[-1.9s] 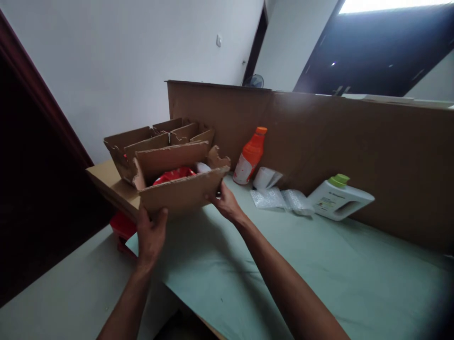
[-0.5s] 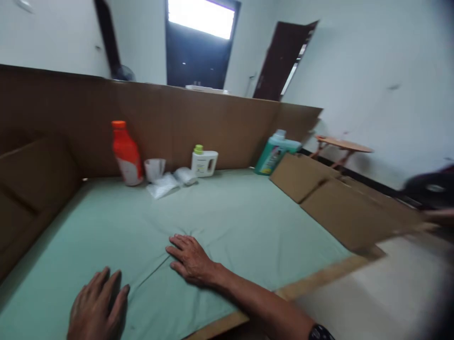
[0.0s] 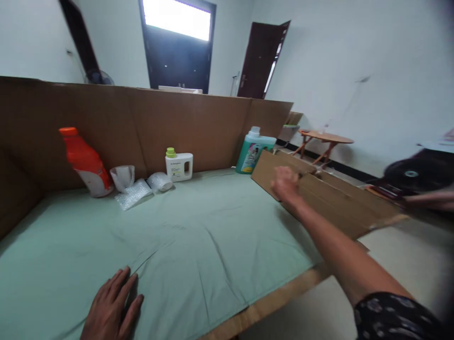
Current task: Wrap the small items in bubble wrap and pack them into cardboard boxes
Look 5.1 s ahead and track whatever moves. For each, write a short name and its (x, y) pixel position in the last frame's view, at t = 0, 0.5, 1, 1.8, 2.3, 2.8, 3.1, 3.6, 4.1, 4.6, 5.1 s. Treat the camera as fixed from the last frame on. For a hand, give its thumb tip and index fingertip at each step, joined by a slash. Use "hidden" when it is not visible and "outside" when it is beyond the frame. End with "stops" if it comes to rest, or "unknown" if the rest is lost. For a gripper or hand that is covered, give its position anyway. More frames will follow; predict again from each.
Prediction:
cardboard box with white carton: (273, 175) (266, 176) (197, 226) (154, 235) (149, 241) (153, 237) (141, 236) (134, 233) (144, 209) stops
clear bubble wrap sheet: (121, 178) (121, 178) (121, 178) (121, 178) (121, 178) (146, 167) (195, 216) (183, 222) (183, 222) (193, 232) (155, 282)
clear bubble wrap sheet: (128, 177) (128, 177) (128, 177) (128, 177) (128, 177) (135, 161) (156, 181) (204, 225) (207, 235) (209, 245) (212, 255)
left hand: (135, 298)/(138, 276) (138, 294)/(138, 275) (138, 288)/(130, 264) (119, 277)/(120, 255) (110, 278)/(109, 267) (114, 270)/(113, 262) (108, 279)/(105, 266) (107, 273)/(105, 259) (120, 245)/(108, 234) (122, 291)/(125, 278) (130, 296)/(127, 271)
right hand: (270, 180)/(270, 171) (268, 165)/(274, 175) (241, 231)/(241, 207) (191, 261)/(188, 248) (148, 185)/(145, 180) (153, 176)/(155, 168) (203, 232)/(204, 228) (171, 242)/(171, 225) (190, 231)/(188, 212) (210, 245)/(205, 247) (184, 300)/(174, 307)

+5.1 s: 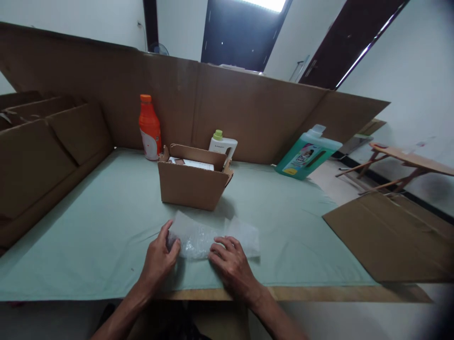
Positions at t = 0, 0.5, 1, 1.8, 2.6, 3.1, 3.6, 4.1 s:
cardboard box with white carton: (194, 178) (198, 177) (197, 166) stops
clear bubble wrap sheet: (195, 238) (193, 243) (196, 241) (196, 246) (192, 250) (192, 231) (185, 222) (185, 222)
clear bubble wrap sheet: (243, 237) (238, 237) (240, 228) (261, 224) (261, 224) (262, 224) (245, 247) (199, 268)
left hand: (177, 240)/(173, 222) (174, 187)/(171, 177) (170, 222)/(168, 211) (178, 189)/(175, 172) (174, 210)/(178, 206) (184, 242)/(189, 235) (215, 269)/(203, 227) (183, 269)/(184, 240)
right hand: (216, 260)/(207, 262) (215, 195)/(213, 189) (241, 224)/(237, 214) (213, 193)/(209, 188) (214, 265)/(215, 235) (275, 225)/(270, 223) (265, 225)/(264, 225) (205, 232)/(204, 228)

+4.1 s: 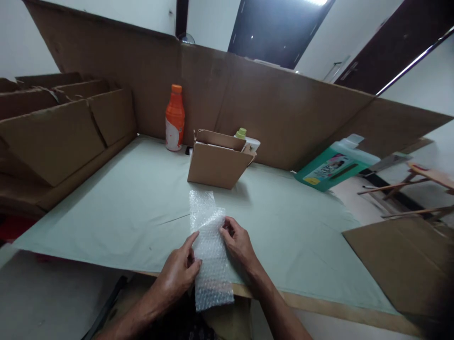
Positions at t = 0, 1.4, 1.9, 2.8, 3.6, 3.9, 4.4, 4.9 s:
clear bubble wrap sheet: (203, 210) (211, 210) (211, 211) (211, 214) (209, 224) (210, 225) (209, 220) (210, 212)
clear bubble wrap sheet: (213, 262) (207, 256) (207, 259) (207, 261) (207, 252) (211, 259) (207, 251) (209, 233)
left hand: (197, 260)/(198, 233) (192, 242)/(200, 232) (193, 192)/(186, 175) (197, 243)/(202, 229) (190, 276)/(201, 274) (192, 287)/(202, 288) (191, 267)/(199, 263) (205, 218)/(207, 218)
right hand: (220, 229)/(219, 224) (221, 196)/(220, 192) (228, 189)/(233, 180) (217, 207)/(215, 204) (220, 204)/(216, 205) (219, 213)/(216, 215) (214, 230)/(206, 229) (219, 235)/(219, 220)

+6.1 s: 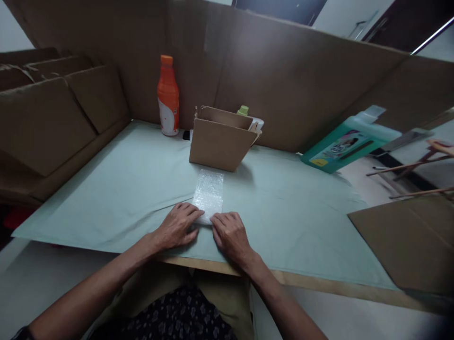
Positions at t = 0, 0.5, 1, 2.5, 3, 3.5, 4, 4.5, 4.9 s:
cardboard box with white carton: (221, 141) (221, 141) (221, 141) (221, 141) (221, 141) (223, 140) (209, 191) (208, 197) (213, 197)
clear bubble wrap sheet: (209, 195) (211, 207) (212, 206) (210, 216) (213, 220) (238, 162) (244, 227) (262, 175) (252, 191)
clear bubble wrap sheet: (207, 211) (209, 223) (209, 223) (210, 218) (213, 221) (237, 164) (245, 229) (264, 176) (253, 193)
left hand: (194, 228)/(205, 215) (196, 225)/(203, 219) (200, 223)/(207, 217) (200, 223)/(199, 212) (210, 215)/(206, 207) (204, 151)/(199, 135) (175, 218)/(169, 199) (178, 219)/(171, 201) (175, 220)/(171, 202)
right hand: (214, 224)/(209, 223) (223, 232)/(221, 223) (217, 233)/(210, 223) (216, 223)/(213, 215) (220, 222)/(219, 218) (243, 162)/(243, 162) (258, 230)/(249, 225) (276, 168)/(264, 164) (249, 182)/(248, 186)

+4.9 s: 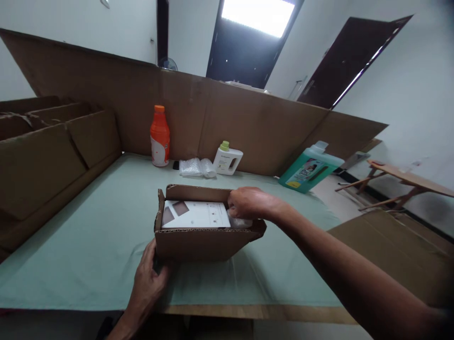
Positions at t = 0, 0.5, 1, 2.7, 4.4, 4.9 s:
cardboard box with white carton: (204, 228) (204, 226) (203, 227) (158, 223) (246, 230) (158, 201)
clear bubble wrap sheet: (240, 220) (233, 215) (234, 210) stops
clear bubble wrap sheet: (240, 221) (233, 216) (235, 211) stops
left hand: (167, 257)/(162, 237) (166, 258)/(161, 238) (164, 261)/(155, 238) (140, 215)/(144, 219) (181, 240)/(179, 216) (134, 227)/(121, 211)
right hand: (236, 211)/(235, 215) (231, 209)/(226, 212) (264, 238)/(263, 222) (184, 289)/(186, 253) (250, 263)/(254, 247) (192, 216)/(192, 201)

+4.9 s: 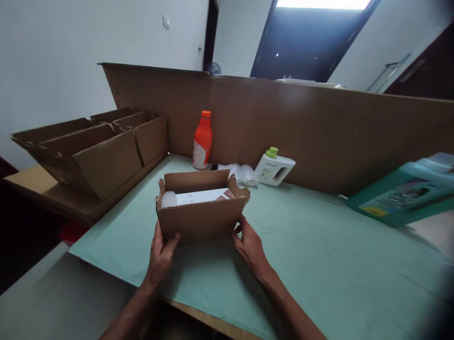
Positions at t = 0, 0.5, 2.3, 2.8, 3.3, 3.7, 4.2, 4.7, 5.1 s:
cardboard box with white carton: (201, 208) (172, 163) hidden (166, 152) stops
cardboard box with purple-white packs: outside outside outside outside (294, 247) (286, 238) (280, 221) (280, 221) (277, 216)
clear bubble wrap piece: (229, 171) (229, 171) (229, 171) (229, 171) (229, 171) (229, 171) (229, 171) (221, 169) (184, 219)
left hand: (177, 228)/(167, 210) (173, 190)/(158, 175) unknown
right hand: (230, 228)/(231, 212) (180, 180)/(188, 167) (303, 282)/(304, 265) outside (349, 283)/(337, 261) (301, 273)/(299, 264) (287, 253)/(290, 249) (288, 253)/(290, 249) (292, 254)/(295, 244)

